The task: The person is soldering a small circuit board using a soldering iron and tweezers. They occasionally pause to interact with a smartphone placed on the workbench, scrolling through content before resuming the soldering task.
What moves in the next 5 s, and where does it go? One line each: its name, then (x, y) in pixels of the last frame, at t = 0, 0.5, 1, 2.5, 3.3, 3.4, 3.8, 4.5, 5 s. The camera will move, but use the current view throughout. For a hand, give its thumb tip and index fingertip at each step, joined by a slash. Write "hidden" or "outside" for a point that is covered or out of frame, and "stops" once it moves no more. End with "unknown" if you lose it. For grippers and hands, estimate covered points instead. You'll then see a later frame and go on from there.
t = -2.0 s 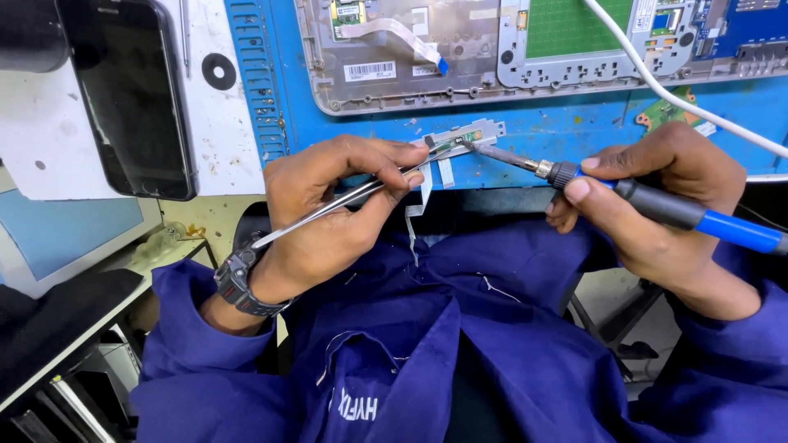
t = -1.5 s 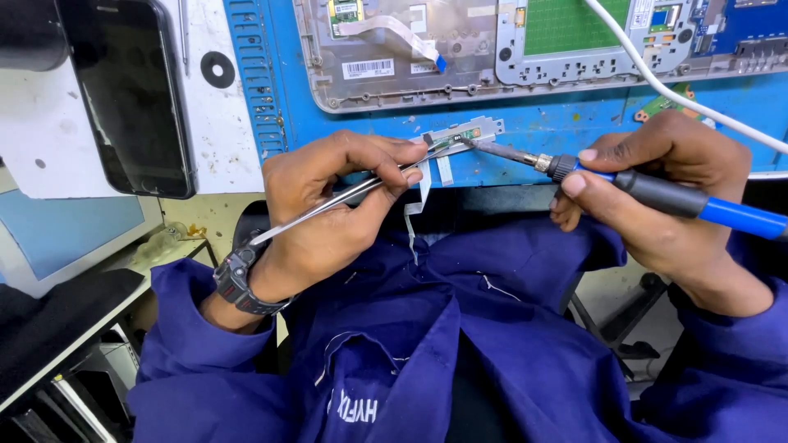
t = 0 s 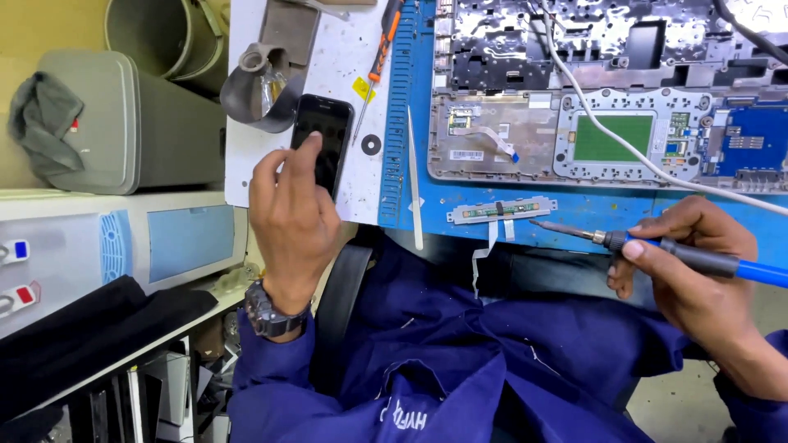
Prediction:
left hand: (299, 187)/(318, 140) (287, 199)/(297, 148) (283, 225)/(292, 182) (288, 224)/(287, 189) (309, 177)/(277, 136) (322, 170)/(289, 120) (338, 167)/(305, 112) (345, 173)/(281, 119) (360, 175)/(289, 117)
right hand: (628, 243)/(647, 243) (635, 240)/(651, 239) (635, 238)/(654, 237) (648, 240)/(661, 233) (646, 239)/(657, 239) (644, 238)/(656, 238) (641, 240)/(652, 239) (641, 239)/(656, 237) (643, 240)/(659, 238)

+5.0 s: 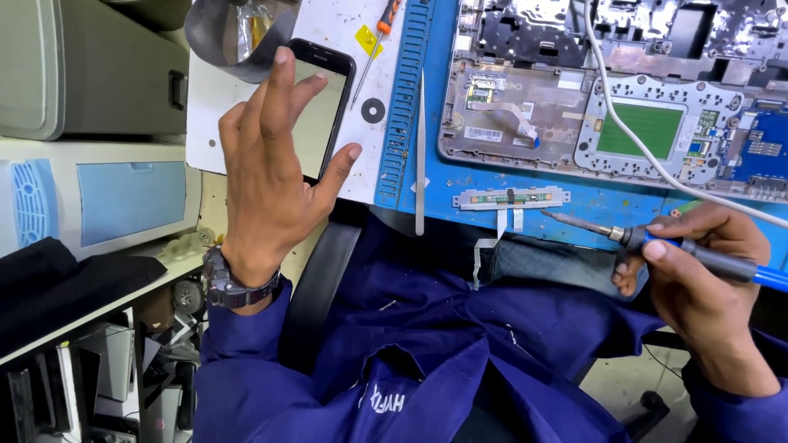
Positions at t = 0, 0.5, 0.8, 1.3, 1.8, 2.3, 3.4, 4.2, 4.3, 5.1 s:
left hand: (362, 145)/(283, 64) (342, 168)/(238, 84) (348, 165)/(244, 76) (348, 160)/(239, 72) (349, 166)/(239, 78) (340, 174)/(229, 84) (359, 172)/(259, 76) (355, 165)/(252, 70) (353, 165)/(252, 70) (375, 169)/(283, 61)

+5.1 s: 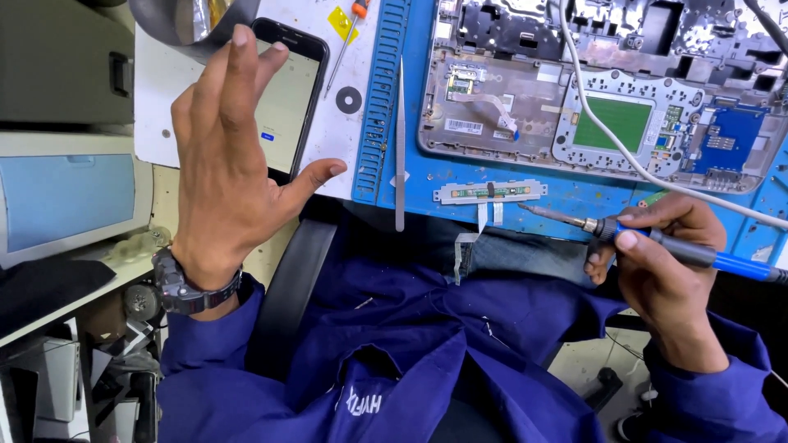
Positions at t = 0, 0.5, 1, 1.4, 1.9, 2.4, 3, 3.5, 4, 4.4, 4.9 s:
left hand: (349, 168)/(245, 49) (355, 165)/(257, 43) (332, 153)/(207, 31) (337, 152)/(224, 32) (287, 161)/(177, 52) (314, 206)/(210, 81) (322, 181)/(219, 44) (325, 161)/(221, 26) (309, 210)/(199, 87) (314, 209)/(214, 80) (317, 187)/(216, 61)

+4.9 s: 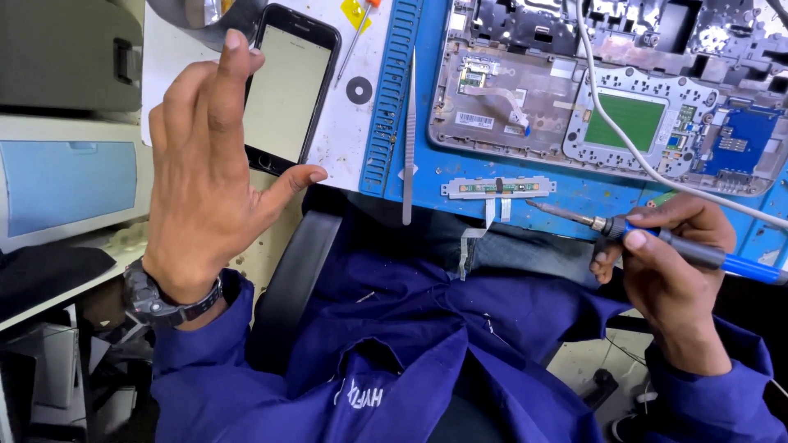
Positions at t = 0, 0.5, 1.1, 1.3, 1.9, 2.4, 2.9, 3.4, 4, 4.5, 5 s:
left hand: (329, 178)/(233, 46) (331, 171)/(237, 45) (330, 178)/(238, 47) (334, 169)/(239, 38) (334, 162)/(236, 33) (333, 158)/(238, 30) (327, 154)/(246, 41) (332, 153)/(242, 31) (331, 159)/(240, 40) (348, 169)/(275, 51) (331, 181)/(236, 58)

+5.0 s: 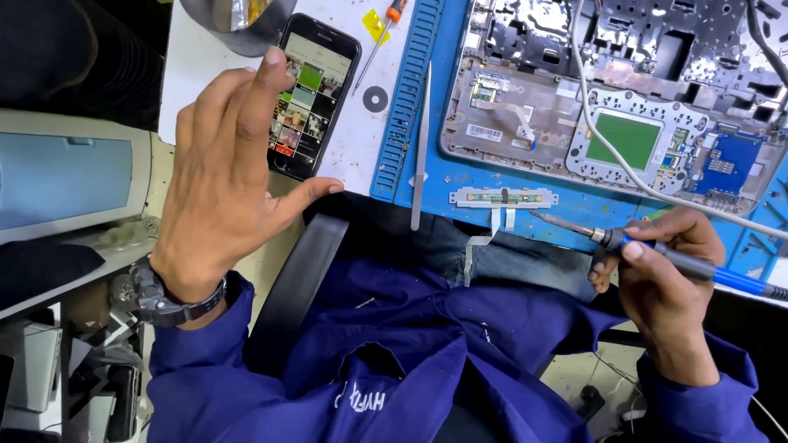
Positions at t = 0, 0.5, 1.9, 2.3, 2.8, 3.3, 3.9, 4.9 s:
left hand: (346, 186)/(273, 64) (357, 170)/(289, 43) (361, 160)/(289, 25) (362, 163)/(291, 27) (362, 163)/(292, 27) (361, 165)/(293, 33) (290, 149)/(231, 45) (334, 133)/(280, 32)

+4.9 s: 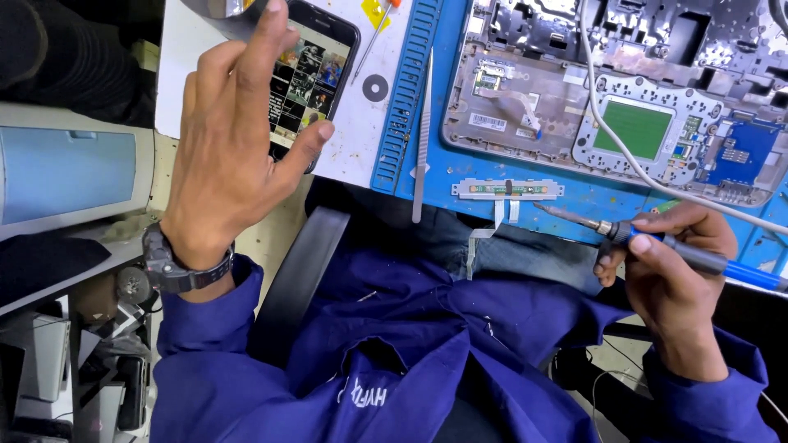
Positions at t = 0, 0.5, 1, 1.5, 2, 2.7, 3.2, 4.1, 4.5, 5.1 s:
left hand: (332, 121)/(273, 13) (346, 137)/(287, 21) (337, 178)/(240, 68) (336, 182)/(227, 71) (334, 186)/(229, 76) (321, 185)/(206, 73) (324, 195)/(209, 81) (348, 194)/(249, 65) (362, 162)/(272, 27) (353, 167)/(258, 33)

